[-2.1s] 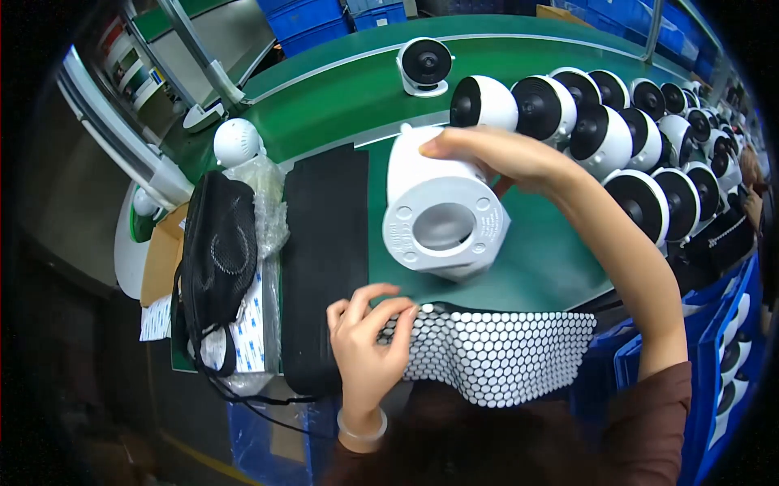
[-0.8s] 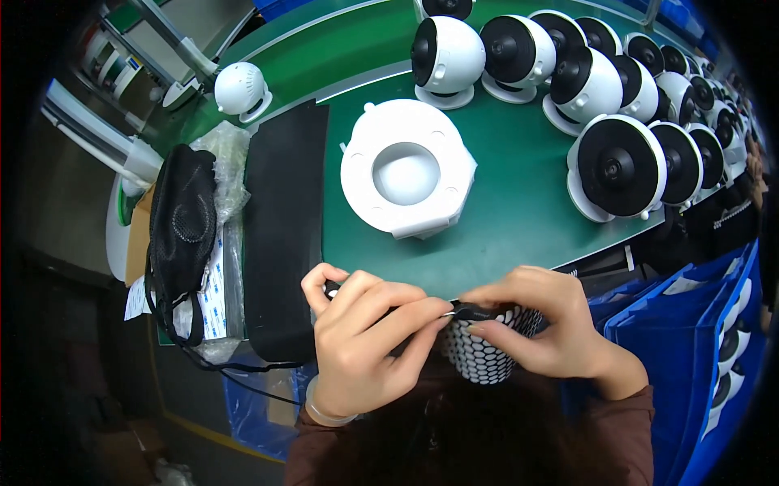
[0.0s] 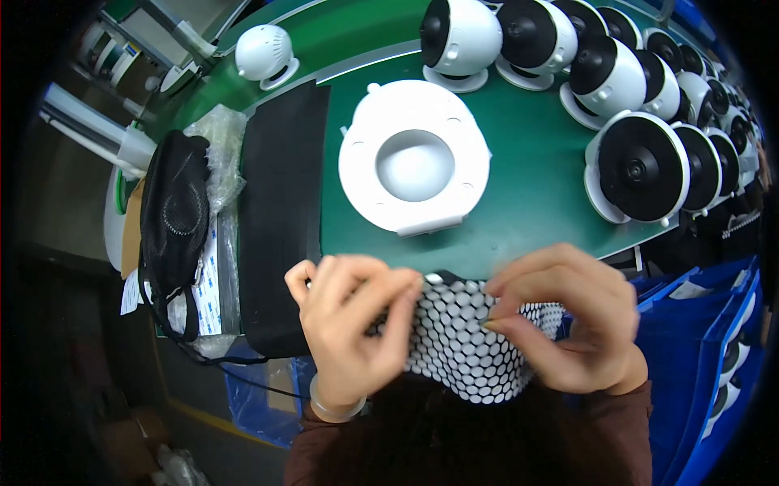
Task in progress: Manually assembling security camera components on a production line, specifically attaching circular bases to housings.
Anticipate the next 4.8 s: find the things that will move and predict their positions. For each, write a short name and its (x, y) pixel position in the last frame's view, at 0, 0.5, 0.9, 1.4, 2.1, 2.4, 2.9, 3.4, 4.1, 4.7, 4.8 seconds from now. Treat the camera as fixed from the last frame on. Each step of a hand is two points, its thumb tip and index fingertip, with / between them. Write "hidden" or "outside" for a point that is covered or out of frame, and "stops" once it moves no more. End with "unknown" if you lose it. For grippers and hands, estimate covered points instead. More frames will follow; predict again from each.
black sheet of white adhesive dots: (469, 338) (469, 330) (464, 335) (454, 354) (470, 362) (467, 354) (471, 352) (466, 340) (463, 327) (426, 380) (422, 388)
small round black pad: hidden (411, 215) (411, 217) (385, 216) stops
small round black pad: hidden hidden hidden hidden hidden hidden hidden hidden (478, 157) (438, 296) (432, 297)
left hand: (415, 295)/(416, 282) (433, 259)/(429, 243) (436, 260)/(435, 246) (394, 308)/(394, 297) (430, 330)/(437, 321) (434, 326)/(443, 317) (429, 330)/(442, 313) (425, 329)/(445, 308) (420, 271)/(341, 204) (397, 296)/(408, 279) (406, 296)/(415, 277)
right hand: (506, 309)/(508, 303) (437, 212)/(435, 200) (434, 210)/(435, 203) (472, 314)/(459, 275) (470, 342)/(466, 314) (480, 331)/(478, 317) (485, 323)/(483, 311) (487, 304)/(484, 295) (512, 208)/(496, 148) (465, 283)/(438, 291) (462, 287)/(433, 297)

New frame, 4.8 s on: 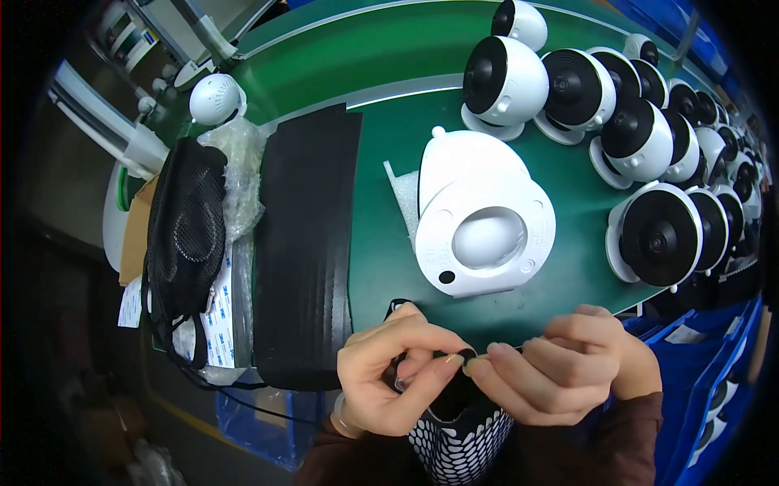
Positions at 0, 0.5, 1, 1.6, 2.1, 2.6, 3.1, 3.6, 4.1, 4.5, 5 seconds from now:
black sheet of white adhesive dots: (460, 440) (471, 425) (474, 410) (469, 393) (469, 392) (471, 393) (469, 411) (486, 418) (494, 411) (492, 425) (498, 390)
small round black pad: (467, 355) (465, 332) (499, 306) (453, 215) (455, 216) (456, 214) (425, 210) stops
left hand: (445, 355)/(459, 341) (444, 337)/(457, 323) (434, 306)/(414, 262) (444, 263)/(439, 252) (448, 264)/(441, 250) (449, 264)/(442, 249) (429, 315)/(424, 315) (470, 383)/(474, 366) (465, 384)/(482, 367) (464, 395)/(479, 383) (454, 389)/(479, 371)
right hand: (502, 352)/(479, 364) (478, 348)/(483, 335) (511, 305)/(514, 295) (481, 212)/(487, 206) (480, 213)/(489, 207) (478, 206)/(486, 205) (494, 367)/(490, 323) (509, 394)/(516, 364) (515, 387)/(517, 366) (515, 395)/(516, 381) (516, 377)/(522, 375)

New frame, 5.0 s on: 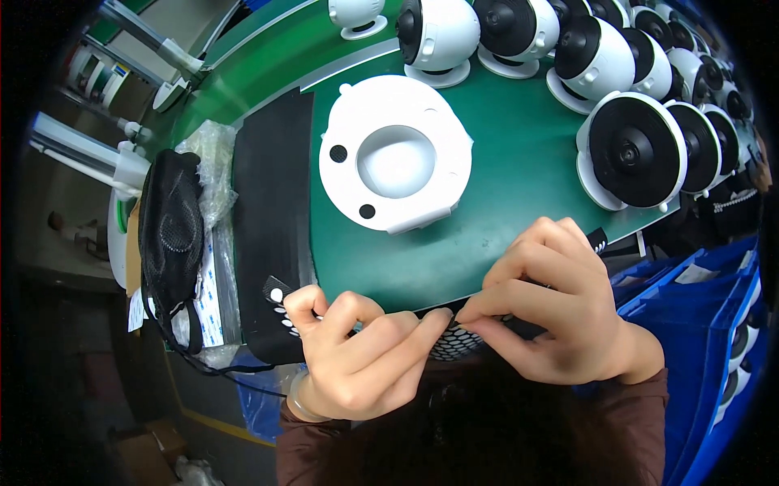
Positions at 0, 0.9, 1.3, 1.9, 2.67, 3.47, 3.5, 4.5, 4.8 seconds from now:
black sheet of white adhesive dots: (456, 338) (462, 282) (459, 283) (457, 284) (463, 334) (451, 283) (452, 284) (449, 290) (449, 291)
small round black pad: hidden (450, 128) (441, 123) (437, 127) (429, 128) stops
left hand: (413, 340)/(430, 317) (394, 262)/(385, 242) (402, 259)/(391, 243) (393, 262)/(386, 247) (422, 301)/(427, 284) (388, 268)/(386, 249) (390, 268)/(387, 248) (403, 262)/(399, 240) (402, 262)/(397, 239)
right hand: (477, 323)/(473, 316) (462, 123)/(466, 118) (447, 111)/(457, 109) (444, 109)/(453, 90) (483, 304)/(468, 273) (489, 194)/(487, 188) (482, 190)/(480, 183) (466, 189)/(473, 177) (463, 187)/(470, 175)

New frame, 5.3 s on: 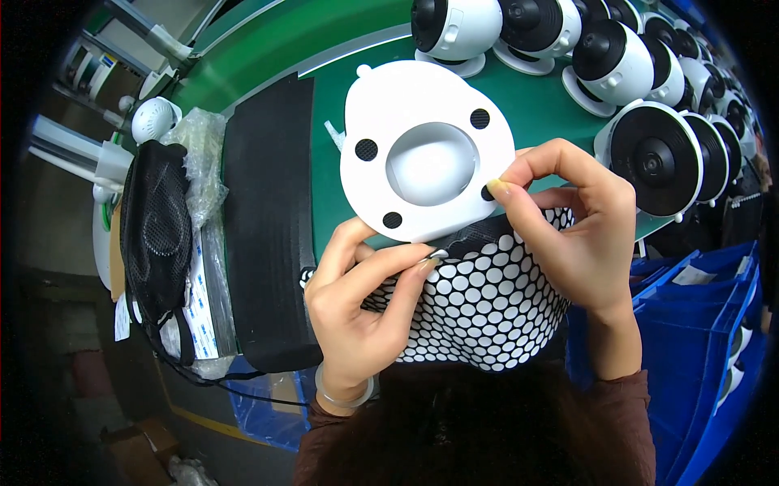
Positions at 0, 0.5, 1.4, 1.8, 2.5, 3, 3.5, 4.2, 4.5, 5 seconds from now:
white round camera housing with base: (426, 151) (425, 150) (426, 155) (427, 139) (226, 2) outside outside outside stops
white round camera housing with base: (155, 122) (155, 122) (155, 122) (155, 122) (155, 122) (155, 122) (155, 122) (214, 10) (291, 71) (378, 149)
black sheet of white adhesive dots: (477, 301) (481, 301) (481, 306) (488, 290) (469, 285) (446, 310) (454, 305) (464, 311) (480, 236) (473, 277)
left hand: (419, 266)/(419, 244) (420, 265)/(421, 243) (412, 263)/(410, 244) (414, 256)/(412, 240) (399, 301)/(404, 282) (418, 309)/(419, 299) (426, 308)/(428, 296) (417, 311)/(425, 298) (389, 278)/(391, 264) (416, 264)/(415, 252)
right hand: (499, 187)/(504, 176) (501, 189)/(504, 176) (495, 187)/(495, 158) (493, 182)/(488, 147) (253, 17)/outside (322, 35)/(323, 34) (330, 39)/(337, 40) (233, 47)/outside (322, 28)/(345, 62) (391, 154)/(403, 70)

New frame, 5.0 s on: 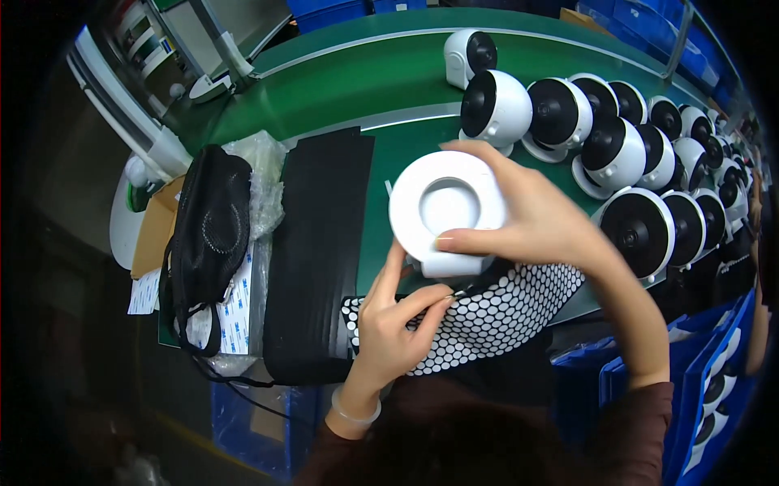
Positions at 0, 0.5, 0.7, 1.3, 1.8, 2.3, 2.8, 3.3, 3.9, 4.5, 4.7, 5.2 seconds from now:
black sheet of white adhesive dots: (487, 316) (491, 330) (477, 377) (478, 373) (478, 360) (471, 374) (464, 374) (467, 344) (468, 341) (475, 352) (473, 368) (492, 366)
small round black pad: hidden hidden hidden hidden hidden hidden hidden (447, 268) (433, 263) (422, 275) stops
left hand: (444, 302)/(446, 292) (419, 330)/(419, 319) (433, 340)/(438, 324) (461, 358)/(470, 332) (457, 340)/(464, 332) (454, 332)/(463, 326) (445, 329)/(450, 323) (449, 298)/(449, 288) (454, 296)/(456, 282) (435, 320)/(439, 308) (439, 341)/(442, 324) (467, 335)/(477, 322)
right hand: (449, 217)/(459, 153) (513, 276)/(513, 232) (513, 340)/(501, 310) (493, 351)/(483, 328) (497, 344)/(490, 326) (498, 337)/(497, 321) (495, 337)/(487, 311) (474, 272)/(472, 261) (455, 259)/(456, 252) (501, 286)/(486, 269) (503, 332)/(489, 306) (506, 338)/(507, 318)

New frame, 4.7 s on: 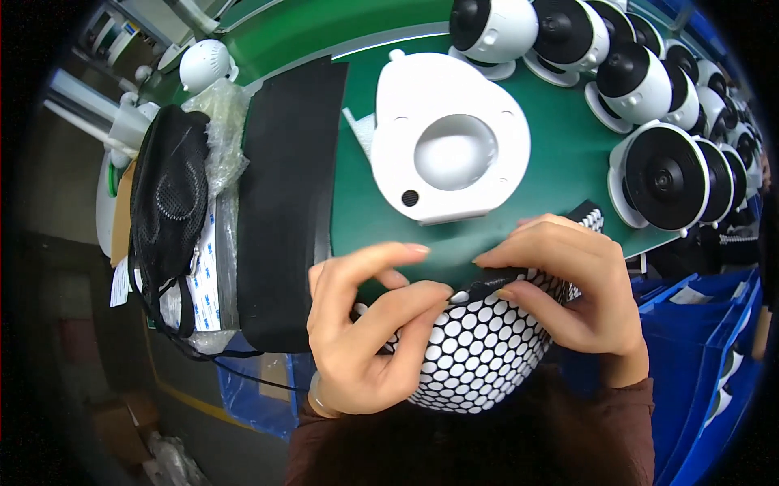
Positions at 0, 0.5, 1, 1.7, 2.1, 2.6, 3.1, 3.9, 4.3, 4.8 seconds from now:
black sheet of white adhesive dots: (477, 343) (501, 339) (496, 338) (493, 297) (500, 293) (496, 340) (508, 343) (499, 342) (491, 328) (501, 293)
left hand: (432, 306)/(434, 285) (469, 297)/(481, 281) (457, 290)/(471, 276) (446, 249)/(449, 233) (438, 259)/(442, 244) (429, 321)/(446, 298) (469, 308)/(486, 288) (467, 297)/(480, 285) (445, 295)/(458, 286) (436, 262)/(440, 245)
right hand: (515, 293)/(497, 259) (519, 301)/(522, 277) (525, 289)/(531, 276) (515, 187)/(518, 179) (534, 168)/(540, 140) (508, 305)/(494, 266) (523, 297)/(525, 274) (526, 297)/(533, 274) (541, 285)/(553, 266) (525, 125)/(524, 121)

